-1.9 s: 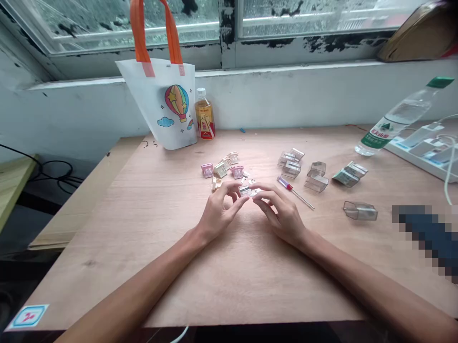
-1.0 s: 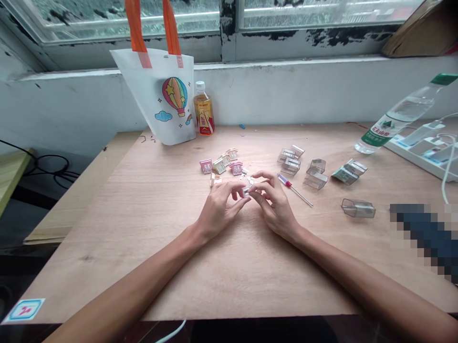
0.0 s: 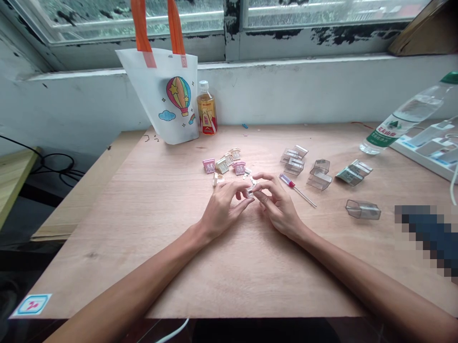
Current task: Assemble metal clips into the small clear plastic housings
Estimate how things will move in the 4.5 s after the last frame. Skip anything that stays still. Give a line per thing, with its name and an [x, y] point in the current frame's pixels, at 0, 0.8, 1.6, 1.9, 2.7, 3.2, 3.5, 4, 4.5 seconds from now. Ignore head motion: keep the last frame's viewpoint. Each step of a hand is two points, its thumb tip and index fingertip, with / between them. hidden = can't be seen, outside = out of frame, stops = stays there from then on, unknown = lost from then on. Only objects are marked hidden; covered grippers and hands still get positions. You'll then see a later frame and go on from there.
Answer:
small white sharpener core with metal blades: [250, 192] [250, 194] [254, 203] stops
small screwdriver with purple and red handle: [296, 189] [296, 189] [288, 184] [274, 187] [270, 185] [272, 184] [270, 185] [266, 188] [269, 189]
left hand: [253, 199]/[251, 189] [253, 202]/[254, 190] [256, 210]/[256, 198] stops
right hand: [256, 193]/[251, 194] [254, 195]/[251, 190] [284, 176]/[278, 162] [282, 184]/[286, 170] [277, 189]/[278, 170] [282, 186]/[286, 165] [279, 186]/[281, 166] [271, 191]/[273, 170] [276, 185]/[272, 172]

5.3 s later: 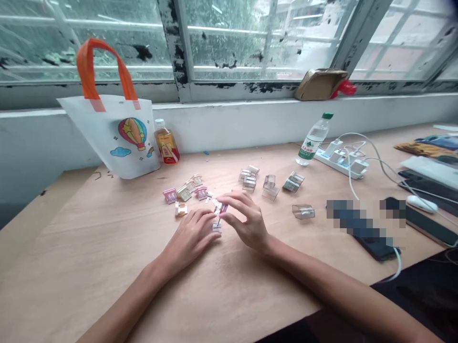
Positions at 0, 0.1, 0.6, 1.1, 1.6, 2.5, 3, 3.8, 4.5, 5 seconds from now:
small white sharpener core with metal blades: [217, 228] [220, 225] [217, 224] [221, 223] [221, 223] [221, 223] [221, 223] [221, 223] [221, 223] [215, 209]
small screwdriver with purple and red handle: [221, 213] [225, 211] [223, 212] [246, 191] [253, 202] stops
left hand: [220, 233]/[220, 217] [219, 232]/[218, 211] [219, 231]/[216, 224] [221, 231]/[217, 217] [216, 204]/[217, 203] [216, 209]/[218, 208] [213, 211]/[217, 212] [215, 213]/[221, 213] [222, 236]/[220, 218] [220, 216]/[215, 207]
right hand: [222, 212]/[217, 201] [222, 210]/[219, 200] [227, 209]/[221, 199] [238, 192]/[234, 178] [222, 206]/[221, 203] [219, 208]/[218, 206] [231, 200]/[227, 202] [222, 215]/[215, 210] [227, 209]/[224, 206] [226, 207]/[228, 213]

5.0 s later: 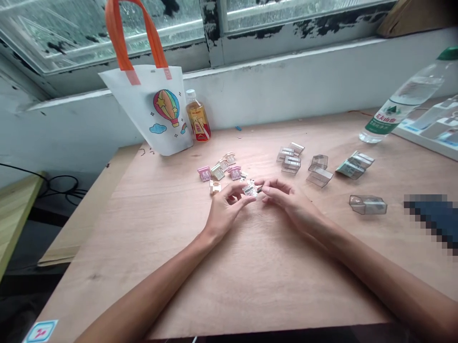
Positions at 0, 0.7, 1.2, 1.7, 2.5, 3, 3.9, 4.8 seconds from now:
small white sharpener core with metal blades: [250, 190] [250, 191] [238, 182] [239, 181] [250, 188] [245, 186] [248, 188] [249, 189]
left hand: [255, 197]/[249, 186] [259, 201]/[249, 192] [246, 188]/[236, 179] [246, 189]/[238, 179] [253, 193]/[248, 184] [252, 193]/[245, 185] [254, 200]/[245, 188] [253, 199]/[246, 190]
right hand: [263, 188]/[264, 194] [258, 193]/[260, 195] [255, 180]/[251, 181] [251, 187]/[249, 189] [262, 173]/[259, 177] [258, 183]/[257, 183] [253, 195]/[249, 195] [254, 194]/[254, 198]

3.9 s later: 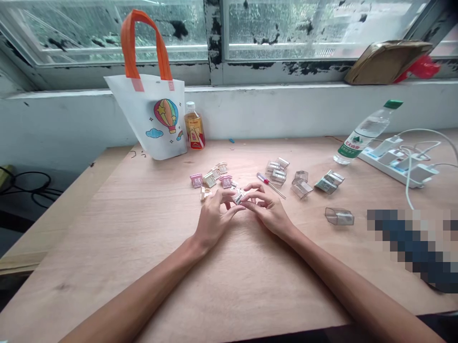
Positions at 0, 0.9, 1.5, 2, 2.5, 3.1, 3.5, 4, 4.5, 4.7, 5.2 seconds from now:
small white sharpener core with metal blades: [239, 196] [240, 197] [241, 196] [241, 195] [241, 195] [252, 216] stops
small screwdriver with purple and red handle: [270, 185] [270, 185] [270, 185] [270, 185] [270, 185] [269, 183] [280, 184] [270, 200] [264, 204] stops
left hand: [244, 209]/[236, 196] [243, 208]/[237, 199] [243, 207]/[237, 197] [243, 205]/[237, 196] [243, 206]/[239, 194] [253, 223]/[249, 213] stops
right hand: [243, 203]/[240, 204] [245, 202]/[244, 206] [245, 202]/[244, 204] [246, 201]/[247, 202] [244, 202]/[242, 191] [262, 183]/[261, 174] [274, 185]/[273, 181] [278, 193]/[280, 189] [271, 199]/[264, 191] [266, 201]/[270, 191] [272, 199]/[271, 176]

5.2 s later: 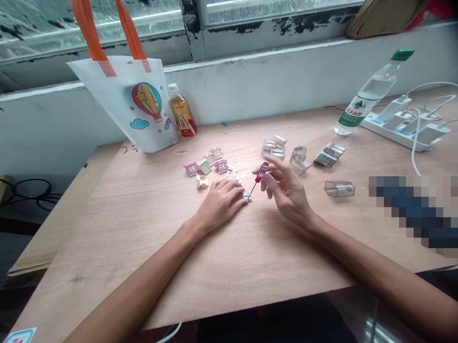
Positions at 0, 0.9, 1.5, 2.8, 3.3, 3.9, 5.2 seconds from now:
right hand: [265, 178]/[263, 154] [262, 182]/[258, 171] [269, 176]/[265, 160] [266, 176]/[262, 159] [259, 182]/[255, 165] [254, 178]/[249, 165] [248, 177]/[244, 162]

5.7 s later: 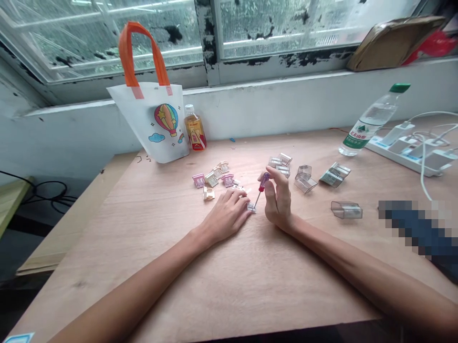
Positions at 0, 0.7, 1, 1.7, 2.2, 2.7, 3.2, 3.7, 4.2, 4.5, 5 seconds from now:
small white sharpener core with metal blades: [251, 208] [248, 205] [244, 201] [241, 207] [240, 206] [239, 205] [237, 201] [236, 197] [227, 188] [225, 191] [233, 191]
small screwdriver with purple and red handle: [260, 190] [271, 188] [271, 188] [271, 188] [271, 188] [271, 188] [271, 188] [271, 188] [271, 188] [271, 188] hidden
cream plastic sharpener housing: [209, 193] [206, 192] [223, 203] [234, 208] [234, 207] [235, 206] [231, 201] [231, 198] [224, 189] [223, 191] [232, 191]
clear smoky plastic cover: [306, 183] [306, 183] [306, 183] [306, 183] [306, 183] [306, 183] [306, 183] [306, 183] [304, 180] [305, 174] [268, 185]
left hand: [252, 212]/[251, 204] [210, 196]/[208, 183] [228, 209]/[228, 196] [238, 221]/[241, 202] [238, 219]/[240, 202] [238, 217]/[240, 199] [235, 206]/[241, 192] [233, 204]/[239, 193] [224, 194]/[224, 185] [225, 197]/[223, 184] [230, 198]/[227, 186]
right hand: [269, 185]/[267, 168] [246, 214]/[245, 200] [247, 205]/[242, 200] [240, 214]/[237, 205] [237, 213]/[237, 208] [242, 210]/[234, 203] [241, 208]/[230, 200] [242, 204]/[232, 203] [298, 170]/[300, 169] [294, 182]/[304, 169] [266, 193]/[262, 175]

